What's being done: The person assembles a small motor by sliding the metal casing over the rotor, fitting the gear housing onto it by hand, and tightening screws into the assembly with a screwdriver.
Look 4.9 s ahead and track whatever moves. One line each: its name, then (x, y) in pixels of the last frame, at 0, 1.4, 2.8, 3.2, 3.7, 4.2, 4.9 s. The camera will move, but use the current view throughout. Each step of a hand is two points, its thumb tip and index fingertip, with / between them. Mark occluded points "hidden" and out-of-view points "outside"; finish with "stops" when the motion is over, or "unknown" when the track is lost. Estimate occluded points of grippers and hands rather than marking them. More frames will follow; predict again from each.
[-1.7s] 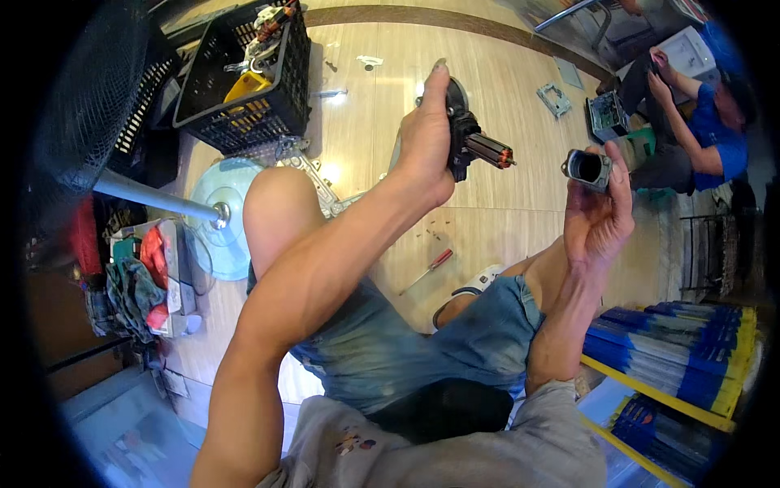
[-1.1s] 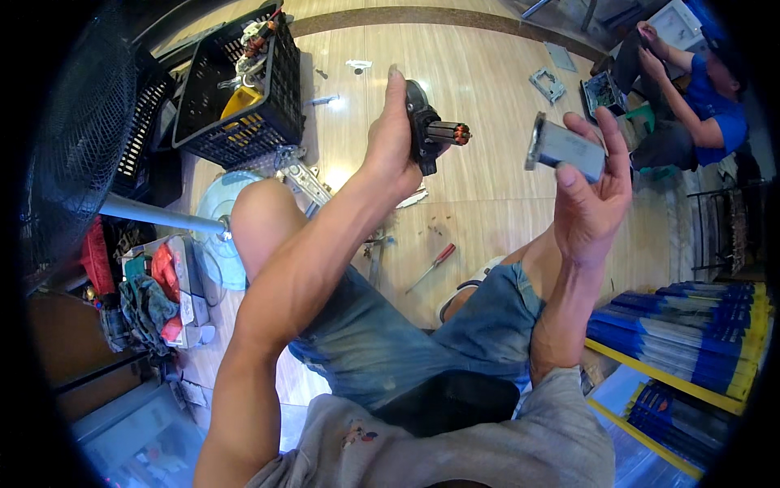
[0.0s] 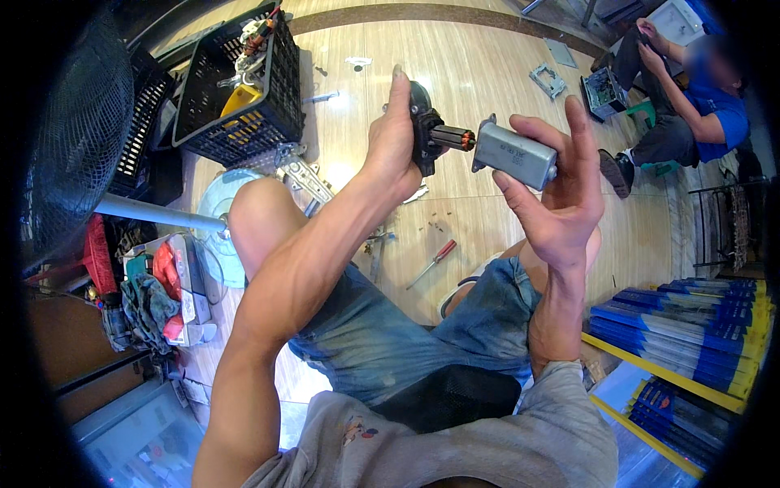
black gear housing with rotor: (425, 129) (437, 127) (450, 112) (446, 112) (435, 127) (438, 142) (419, 141)
silver metal motor casing: (516, 154) (475, 154) (518, 140) (502, 147) (472, 167) (465, 189) (442, 177)
left hand: (397, 71)/(426, 103) (410, 76)/(443, 111) (450, 69)/(469, 94) (428, 57)/(448, 92) (442, 83)/(445, 108) (433, 101)/(442, 121) (431, 79)/(432, 112)
right hand: (501, 174)/(570, 94) (449, 163)/(480, 129) (489, 146)/(521, 117) (487, 141)/(500, 125) (462, 157)/(459, 170) (442, 185)/(442, 196) (421, 172)/(430, 175)

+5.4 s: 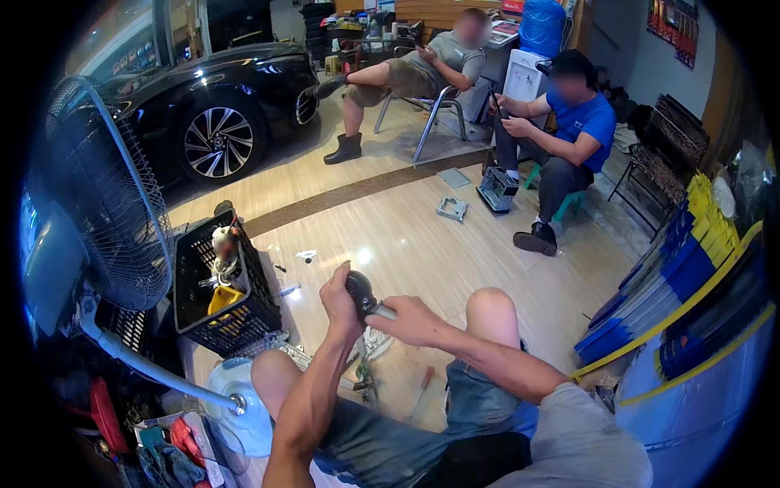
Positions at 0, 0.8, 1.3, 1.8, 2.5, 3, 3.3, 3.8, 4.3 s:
black gear housing with rotor: (361, 294) (339, 292) (359, 290) (365, 286) (346, 287) (360, 304) (359, 304) (359, 308) (363, 282)
silver metal motor casing: (385, 312) (363, 306) (382, 304) (382, 305) (369, 303) (381, 318) (379, 319) (380, 319) (395, 292)
left hand: (344, 264)/(359, 281) (324, 267)/(337, 281) (341, 266)/(352, 281) (346, 264)/(357, 274) (326, 267)/(339, 280) (341, 281)/(354, 293) (339, 281)/(352, 290) (336, 284)/(349, 291) (334, 255)/(350, 266)
right hand: (368, 324)/(383, 320) (351, 316)/(364, 313) (367, 310)/(377, 304) (369, 311)/(382, 307) (354, 303)/(371, 306) (374, 297)/(381, 314) (372, 294)/(381, 311) (368, 289)/(378, 307) (393, 250)/(382, 276)

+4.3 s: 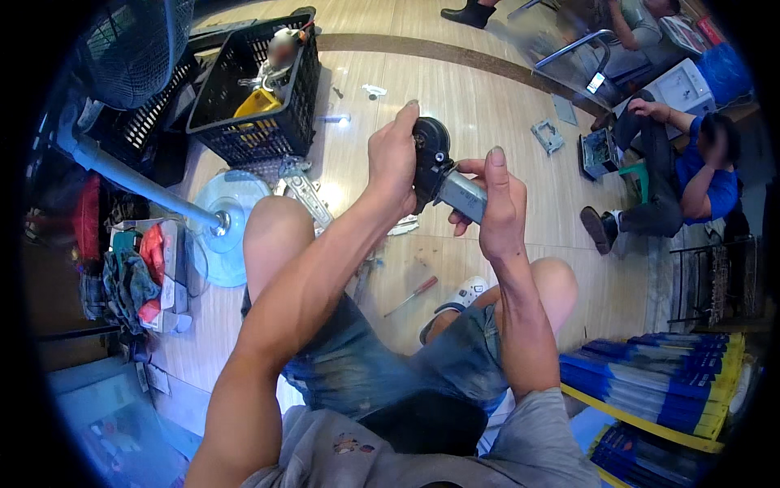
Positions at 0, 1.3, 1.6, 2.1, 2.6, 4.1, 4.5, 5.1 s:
black gear housing with rotor: (430, 156) (432, 163) (419, 140) (422, 140) (418, 142) hidden (329, 146) (347, 147)
silver metal motor casing: (464, 196) (454, 194) (446, 183) (444, 194) (456, 203) hidden hidden hidden
left hand: (414, 105)/(426, 129) (413, 119)/(431, 138) (408, 119)/(426, 134) (413, 116)/(430, 132) (399, 115)/(424, 127) (329, 60)/(352, 76) (276, 75)/(290, 90) (301, 81)/(329, 93)
right hand: (500, 148)/(458, 165) (479, 151)/(460, 157) (430, 223)/(459, 146) (430, 194)/(446, 148) (418, 192)/(449, 155) (455, 160)/(445, 165) (435, 259)/(435, 254) (431, 266)/(433, 264)

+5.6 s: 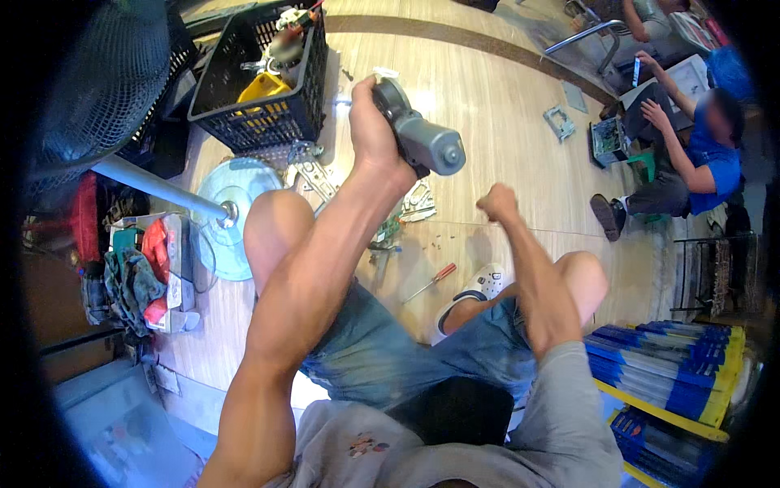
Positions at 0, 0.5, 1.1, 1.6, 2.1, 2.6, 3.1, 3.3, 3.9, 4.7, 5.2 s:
black gear housing with rotor: (394, 110) (424, 137) (440, 134) (446, 133) (442, 127) (434, 125) (432, 116) (421, 124) (398, 114) (407, 129) (400, 135)
silver metal motor casing: (433, 145) (461, 179) (474, 185) (475, 189) (468, 185) (463, 183) (460, 165) (452, 170) (425, 157) (431, 178) (429, 180)
small screw: hidden (475, 130) (478, 150) (481, 155) (468, 153) (460, 149) hidden hidden hidden hidden hidden
left hand: (374, 80)/(403, 101) (406, 95)/(424, 120) (425, 91)/(433, 117) (434, 89)/(434, 112) (427, 86)/(427, 103) (429, 94)/(414, 105) (403, 92)/(406, 105) (405, 92)/(406, 107) (384, 86)/(384, 100) (401, 88)/(396, 103) (398, 73)/(406, 92)
right hand: (486, 193)/(491, 192) (475, 140)/(467, 128) (471, 157)/(470, 152) (473, 163)/(471, 159) (459, 163)/(461, 161) (456, 157)/(456, 158) (450, 149)/(450, 149) (448, 144)/(443, 149) (433, 144)/(434, 139) (440, 166)/(438, 160) (452, 158)/(456, 152)

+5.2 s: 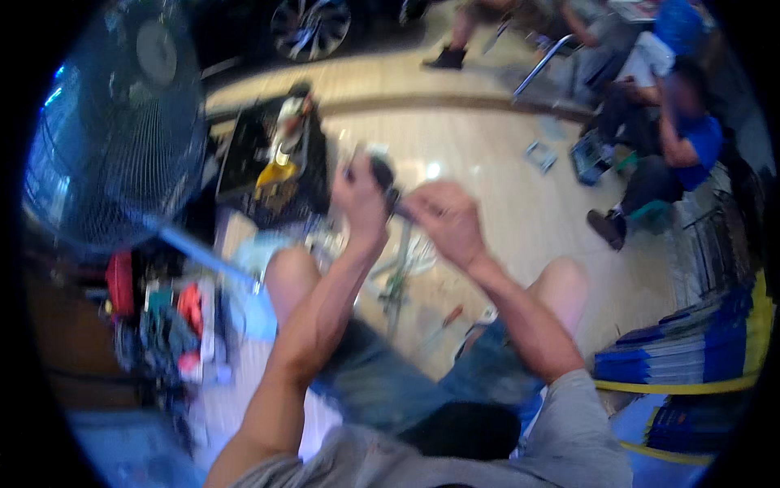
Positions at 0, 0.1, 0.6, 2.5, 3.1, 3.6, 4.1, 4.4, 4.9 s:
black gear housing with rotor: (381, 178) (389, 162) (398, 164) (408, 165) (404, 164) (405, 164) stops
silver metal motor casing: (411, 210) (424, 202) (428, 205) (442, 206) (439, 206) stops
small screw: hidden (409, 182) (416, 183) (431, 180) (428, 179) hidden hidden hidden hidden
left hand: (371, 130)/(382, 144) (367, 133)/(382, 149) (374, 136)/(384, 148) (380, 132)/(404, 154) (374, 135)/(392, 153) (378, 136)/(393, 153) (384, 135)/(397, 151) stops
right hand: (421, 188)/(423, 182) (417, 193)/(418, 184) (420, 192)/(420, 186) (436, 185)/(438, 184) (434, 185)/(433, 183) (431, 183)/(432, 183) (432, 179)/(437, 181) (434, 178)/(438, 181) (434, 169)/(439, 181)

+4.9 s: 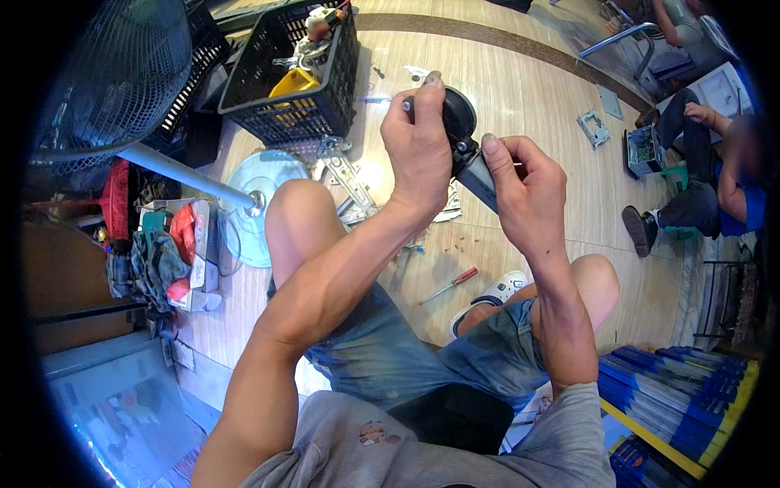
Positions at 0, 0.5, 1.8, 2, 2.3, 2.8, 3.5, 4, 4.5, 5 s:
black gear housing with rotor: (458, 122) (455, 122) (435, 120) (427, 129) (419, 126) (426, 122) (424, 126) (424, 122) (428, 137) (428, 131)
silver metal motor casing: (480, 182) (483, 188) (461, 164) (449, 174) (444, 175) (454, 166) (451, 167) (452, 168) (458, 177) (456, 173)
left hand: (431, 77)/(445, 100) (427, 78)/(445, 102) (401, 85)/(419, 100) (397, 85)/(415, 103) (394, 81)/(412, 98) (400, 82)/(414, 100) (397, 88)/(413, 105) (401, 81)/(415, 94) (403, 91)/(425, 109) (402, 86)/(421, 106)
right hand: (487, 139)/(488, 152) (485, 157)/(483, 156) (464, 149)/(470, 150) (461, 150)/(465, 153) (456, 155)/(459, 151) (458, 148)/(460, 146) (464, 140)/(466, 145) (461, 148)/(466, 146) stops

